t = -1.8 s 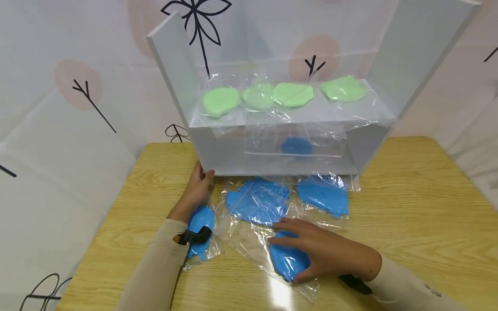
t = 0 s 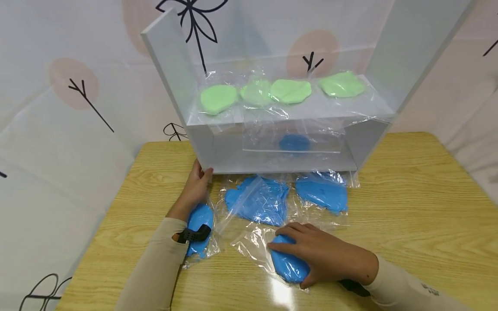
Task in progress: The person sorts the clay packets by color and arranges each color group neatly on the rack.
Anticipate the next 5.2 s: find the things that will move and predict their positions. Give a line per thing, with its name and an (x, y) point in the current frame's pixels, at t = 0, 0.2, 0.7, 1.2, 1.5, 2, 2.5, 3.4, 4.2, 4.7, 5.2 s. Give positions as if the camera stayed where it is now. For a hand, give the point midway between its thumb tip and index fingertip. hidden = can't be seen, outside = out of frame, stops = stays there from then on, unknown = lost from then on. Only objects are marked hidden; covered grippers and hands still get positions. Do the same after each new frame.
bagged blue clay: (291, 257) (291, 261) (290, 268) (287, 264) (286, 260) (292, 228) (279, 193) (266, 163) (262, 163) (263, 160) (264, 157)
right hand: (289, 269) (288, 272) (283, 279) (282, 276) (283, 273) (291, 239) (279, 201) (265, 167) (262, 168) (264, 166) (269, 166)

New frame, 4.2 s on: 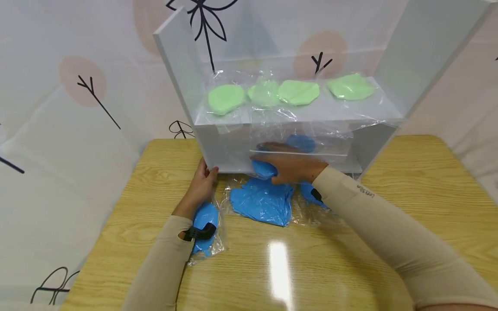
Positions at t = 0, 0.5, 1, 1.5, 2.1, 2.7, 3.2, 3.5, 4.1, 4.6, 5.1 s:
bagged blue clay: (316, 194) (316, 194) (316, 194) (316, 194) (316, 194) (316, 194) (332, 193) (333, 193) (334, 196) (333, 201) (332, 206)
right hand: (268, 168) (270, 166) (275, 166) (288, 177) (312, 196) (310, 208) (320, 200) (323, 201) (326, 202) stops

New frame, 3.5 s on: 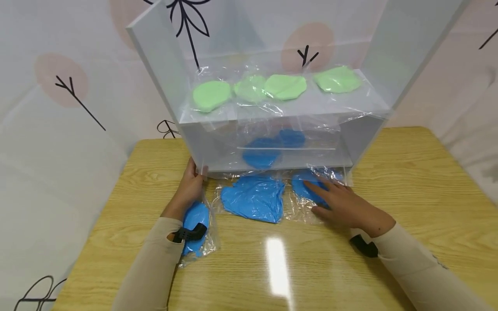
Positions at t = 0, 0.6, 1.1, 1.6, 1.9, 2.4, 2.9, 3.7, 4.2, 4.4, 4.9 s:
bagged blue clay: (318, 187) (319, 191) (318, 195) (317, 200) (317, 203) (312, 209) (312, 208) (312, 210) (315, 187) (314, 176) (308, 160)
right hand: (314, 196) (317, 197) (316, 199) (316, 201) (316, 202) (309, 204) (309, 202) (310, 206) (315, 185) (315, 175) (310, 158)

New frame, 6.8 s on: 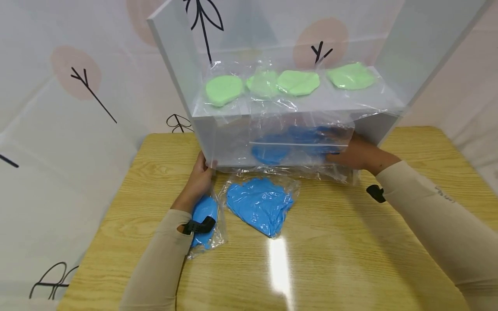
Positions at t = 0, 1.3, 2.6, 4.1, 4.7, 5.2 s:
right hand: (328, 143) (311, 163) (259, 204) (263, 221) (265, 223) (265, 225)

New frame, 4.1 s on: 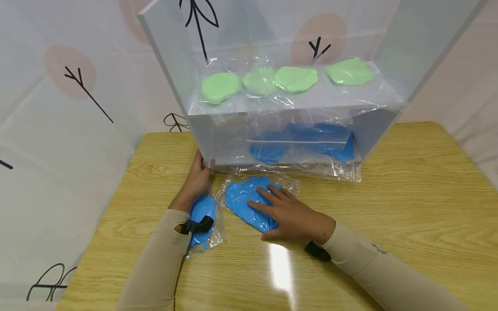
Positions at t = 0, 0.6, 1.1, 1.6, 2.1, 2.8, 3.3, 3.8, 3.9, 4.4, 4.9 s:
large bagged blue clay: (257, 203) (257, 204) (257, 207) (256, 210) (257, 213) (265, 199) (274, 189) (269, 173) (269, 168) (264, 145) (259, 137)
right hand: (262, 221) (264, 223) (264, 225) (266, 225) (269, 225) (275, 198) (286, 178) (290, 154) (290, 149) (289, 131) (285, 120)

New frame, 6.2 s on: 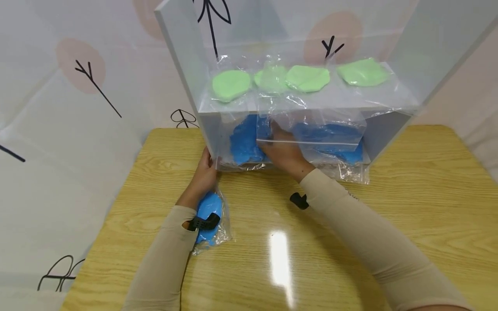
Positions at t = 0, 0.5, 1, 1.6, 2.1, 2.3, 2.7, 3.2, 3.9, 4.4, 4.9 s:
left hand: (224, 147) (224, 147) (224, 147) (225, 147) (224, 148) (224, 149) (225, 149) (219, 152) (212, 190) (218, 210) (222, 216)
right hand: (271, 128) (273, 134) (308, 151) (359, 151) (402, 136) (403, 127) (391, 135) stops

